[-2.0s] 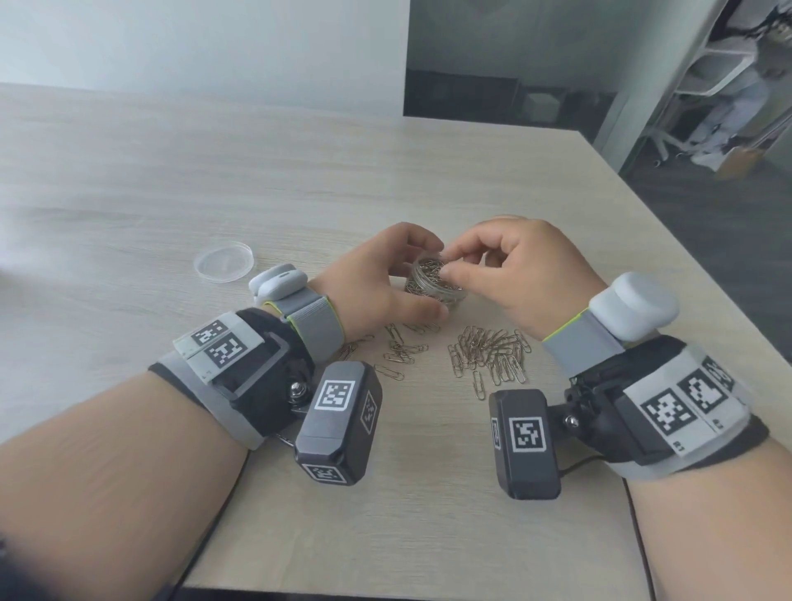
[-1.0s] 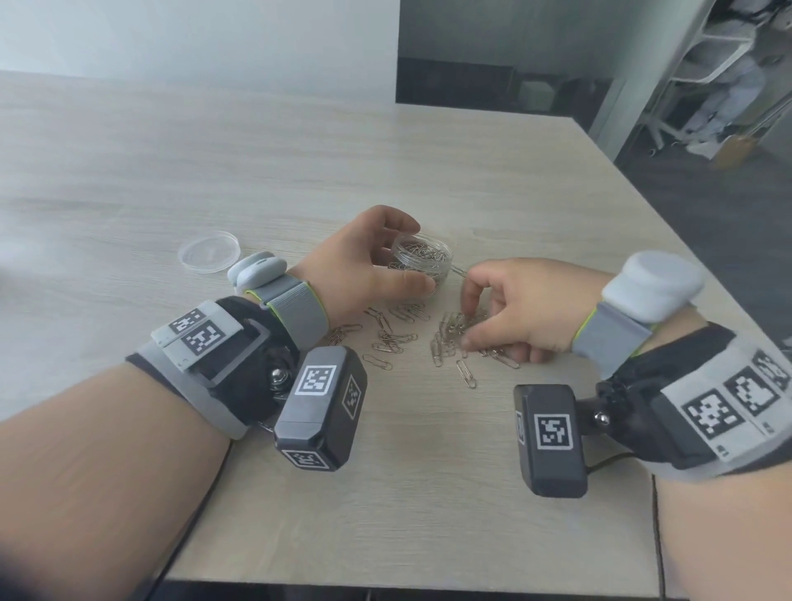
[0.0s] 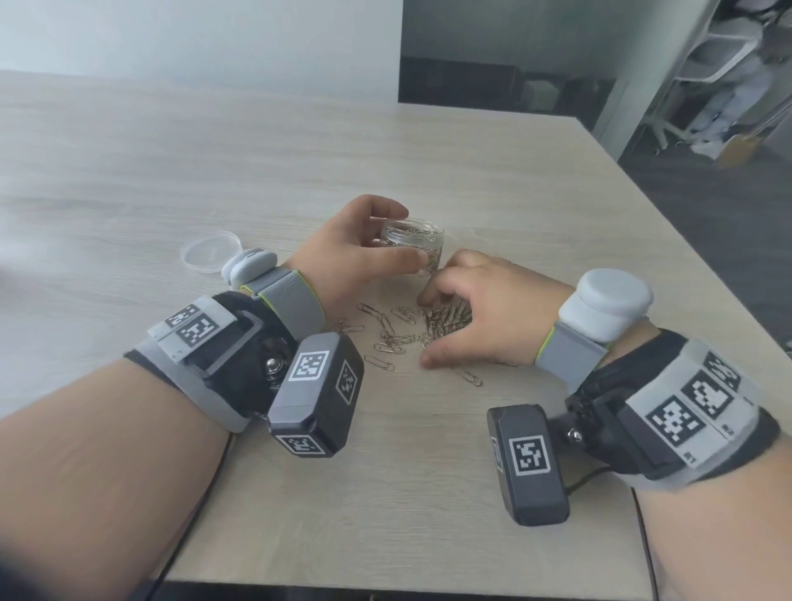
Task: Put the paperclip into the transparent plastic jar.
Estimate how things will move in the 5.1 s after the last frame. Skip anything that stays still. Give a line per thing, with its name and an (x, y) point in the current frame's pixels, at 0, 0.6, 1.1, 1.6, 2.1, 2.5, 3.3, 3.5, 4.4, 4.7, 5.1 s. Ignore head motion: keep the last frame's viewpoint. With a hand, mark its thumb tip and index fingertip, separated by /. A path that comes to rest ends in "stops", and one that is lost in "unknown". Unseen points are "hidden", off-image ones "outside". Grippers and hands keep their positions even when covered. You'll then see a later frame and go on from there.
transparent plastic jar: (412, 244) (422, 257) (435, 279) (435, 272) (432, 272) (433, 274) (428, 263) (430, 266) (430, 268) (436, 278) (435, 275)
bunch of metal paperclips: (447, 320) (482, 294) (449, 258) hidden hidden hidden hidden hidden hidden hidden hidden
bunch of metal paperclips: hidden (505, 330) (505, 330) (505, 330) (505, 330) (505, 330) (505, 330) (505, 330) (494, 320) (468, 250) hidden
left hand: (427, 261)/(409, 219) (440, 280)/(422, 230) (448, 311)/(443, 250) (449, 296)/(439, 237) (444, 302)/(435, 242) (446, 299)/(437, 242) (444, 288)/(427, 240) (448, 291)/(429, 240) (447, 292)/(425, 242) (445, 301)/(432, 247) (443, 302)/(432, 247)
right hand: (416, 357)/(414, 302) (476, 305)/(463, 300) (449, 258)/(441, 251) (484, 237)/(480, 230) (466, 260)/(444, 263) (477, 269)/(435, 275) (522, 291)/(488, 283) (538, 319)/(510, 301) (498, 331)/(500, 329) (479, 262)/(484, 262) (485, 259)/(500, 262)

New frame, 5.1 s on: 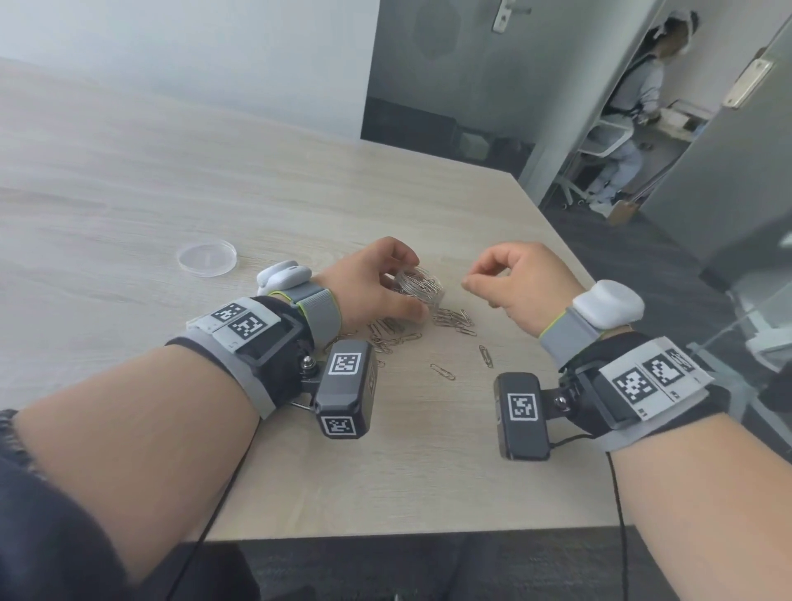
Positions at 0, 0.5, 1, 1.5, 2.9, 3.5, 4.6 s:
left hand: (424, 311)/(415, 266) (426, 307)/(415, 264) (426, 306)/(415, 264) (425, 306)/(414, 265) (427, 315)/(415, 270) (428, 300)/(412, 260) (421, 295)/(406, 258)
right hand: (460, 278)/(470, 282) (495, 332)/(497, 331) (491, 340)/(500, 339) (465, 312)/(475, 304) (424, 273)/(426, 266) (456, 305)/(460, 308) (449, 319)/(445, 317)

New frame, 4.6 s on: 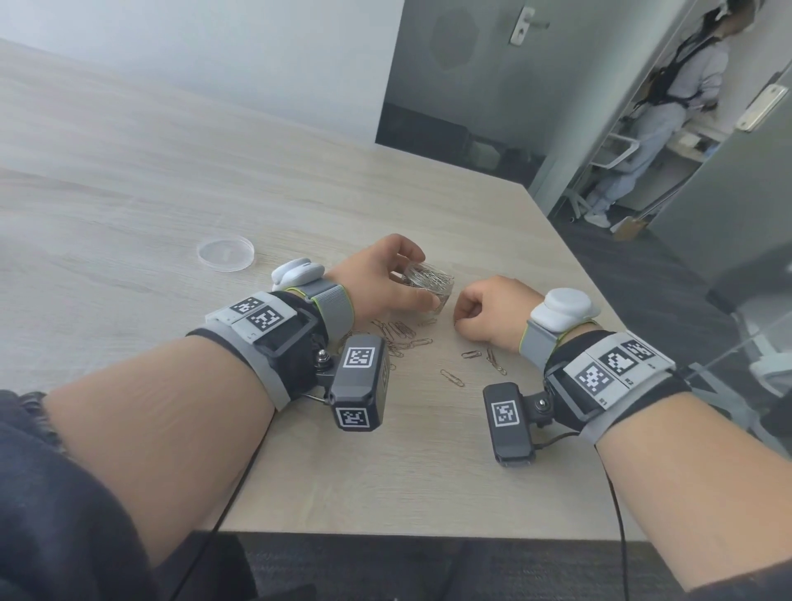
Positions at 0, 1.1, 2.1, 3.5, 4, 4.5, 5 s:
transparent plastic jar: (428, 284) (424, 277) (372, 250) (387, 262) (389, 263) (388, 265) (392, 269)
bunch of metal paperclips: (398, 336) (398, 336) (393, 337) (405, 335) (429, 355) (426, 353) (454, 388)
left hand: (434, 301)/(420, 264) (439, 300)/(421, 258) (390, 262)/(371, 230) (404, 275)/(385, 240) (403, 277)/(386, 241) (406, 279)/(388, 242) (405, 283)/(389, 247)
right hand: (460, 326)/(456, 324) (489, 364)/(485, 356) (403, 326)/(390, 319) (371, 364)/(372, 342) (422, 369)/(418, 319) (417, 370)/(409, 351) (429, 358)/(428, 353)

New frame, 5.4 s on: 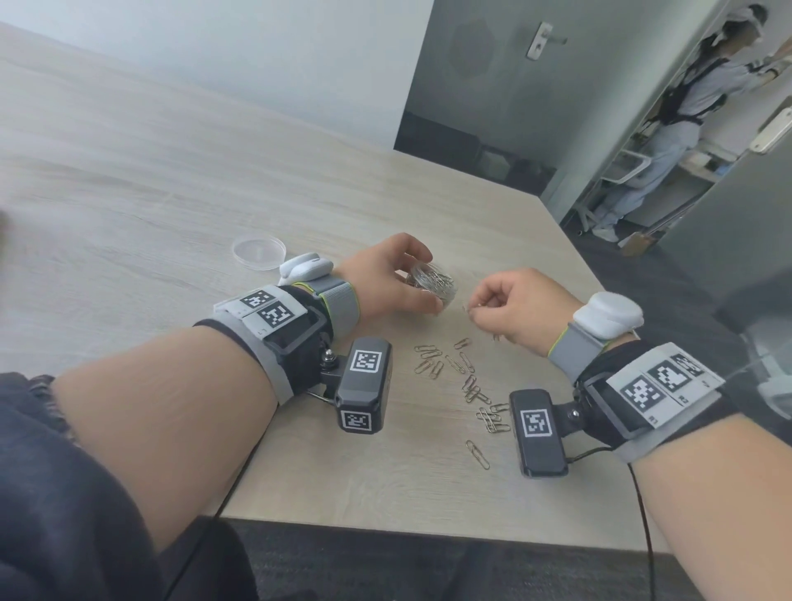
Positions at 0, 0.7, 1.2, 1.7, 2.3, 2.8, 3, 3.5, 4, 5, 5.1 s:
bunch of metal paperclips: (476, 392) (476, 392) (476, 392) (481, 396) (453, 368) (446, 367) (441, 368) (448, 365) (446, 260) hidden hidden
right hand: (472, 318)/(472, 318) (472, 275)/(471, 279) (483, 372)/(453, 343) (491, 435)/(466, 371) (464, 372)/(461, 365) (444, 399)/(434, 351) (447, 379)/(436, 363) (461, 363)/(450, 363) (451, 263)/(448, 260) (491, 385)/(486, 363) (497, 398)/(494, 376)

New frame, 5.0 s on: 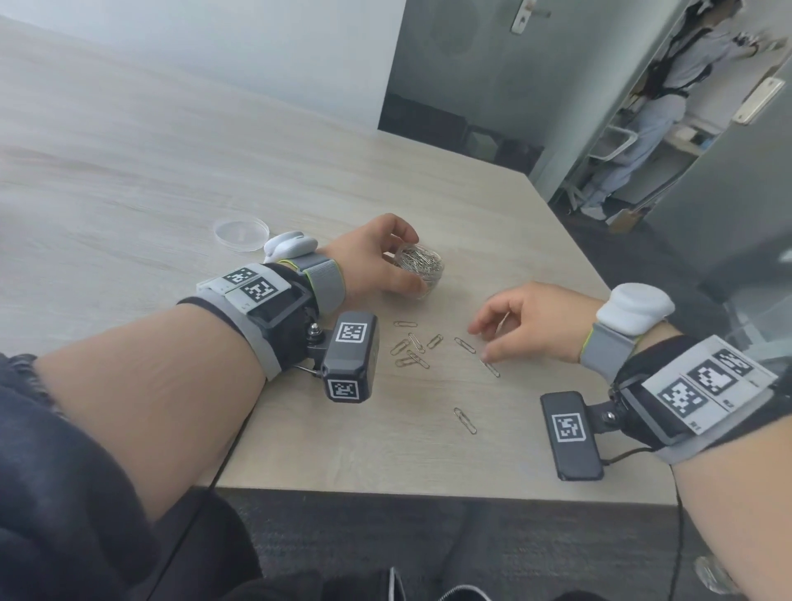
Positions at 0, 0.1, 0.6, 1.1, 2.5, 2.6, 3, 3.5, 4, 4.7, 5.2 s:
transparent plastic jar: (420, 266) (419, 266) (419, 268) (419, 268) (420, 268) (420, 268) (420, 270) (420, 272) (418, 263) (408, 250) (408, 251)
left hand: (430, 289)/(418, 247) (429, 290)/(418, 248) (429, 290)/(419, 250) (431, 291)/(420, 249) (425, 291)/(416, 248) (426, 292)/(416, 248) (427, 292)/(420, 249) (427, 296)/(421, 251) (426, 284)/(415, 244) (427, 266)/(407, 231) (429, 269)/(406, 232)
right hand: (477, 355)/(472, 334) (483, 368)/(480, 347) (460, 340)/(471, 339) (424, 331)/(435, 328) (414, 348)/(413, 346) (420, 347)/(418, 345) (446, 296)/(450, 296) (416, 250)/(415, 247) (440, 281)/(444, 286) (399, 314)/(408, 314) (373, 363)/(385, 357)

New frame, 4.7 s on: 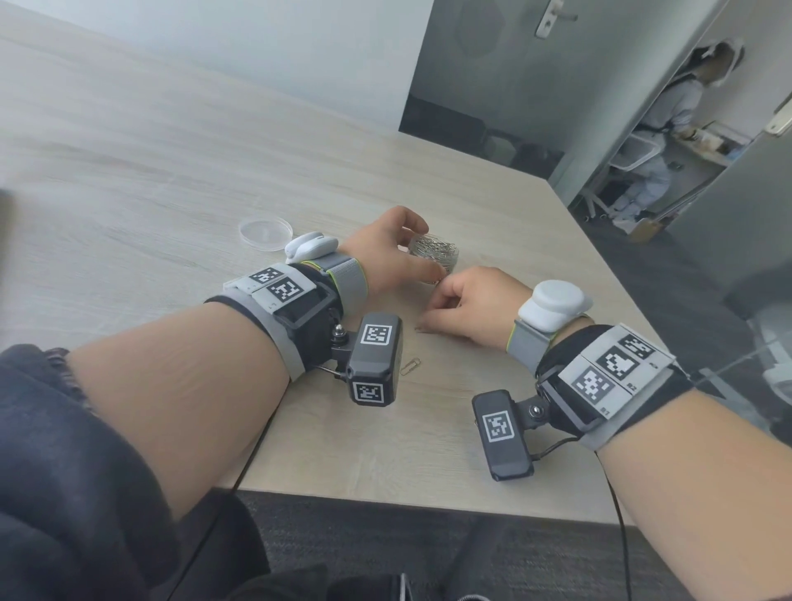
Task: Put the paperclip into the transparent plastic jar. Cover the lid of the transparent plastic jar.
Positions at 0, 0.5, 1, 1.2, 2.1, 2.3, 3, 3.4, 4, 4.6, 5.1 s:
transparent plastic jar: (433, 255) (433, 257) (437, 262) (448, 270) (475, 290) (475, 291) (476, 294) (467, 281) (438, 244) (443, 253) (444, 257)
metal paperclip: (483, 430) (483, 430) (483, 430) (483, 430) (473, 417) (474, 414) (490, 263) hidden hidden hidden hidden
left hand: (453, 273)/(433, 236) (455, 276)/(432, 237) (451, 281)/(433, 241) (457, 287)/(440, 247) (498, 308)/(473, 266) (491, 308)/(472, 266) (498, 316)/(478, 272) (483, 306)/(465, 261) (456, 259)/(436, 213) (451, 270)/(462, 235) (452, 273)/(470, 233)
right hand: (421, 320)/(430, 320) (395, 369)/(408, 363) (457, 376)/(455, 373) (474, 394)/(473, 393) (490, 421)/(473, 414) (493, 423)/(471, 410) (493, 278)/(493, 270) (475, 252)/(475, 253) (446, 273)/(442, 222) (430, 277)/(438, 228) (433, 278)/(438, 230)

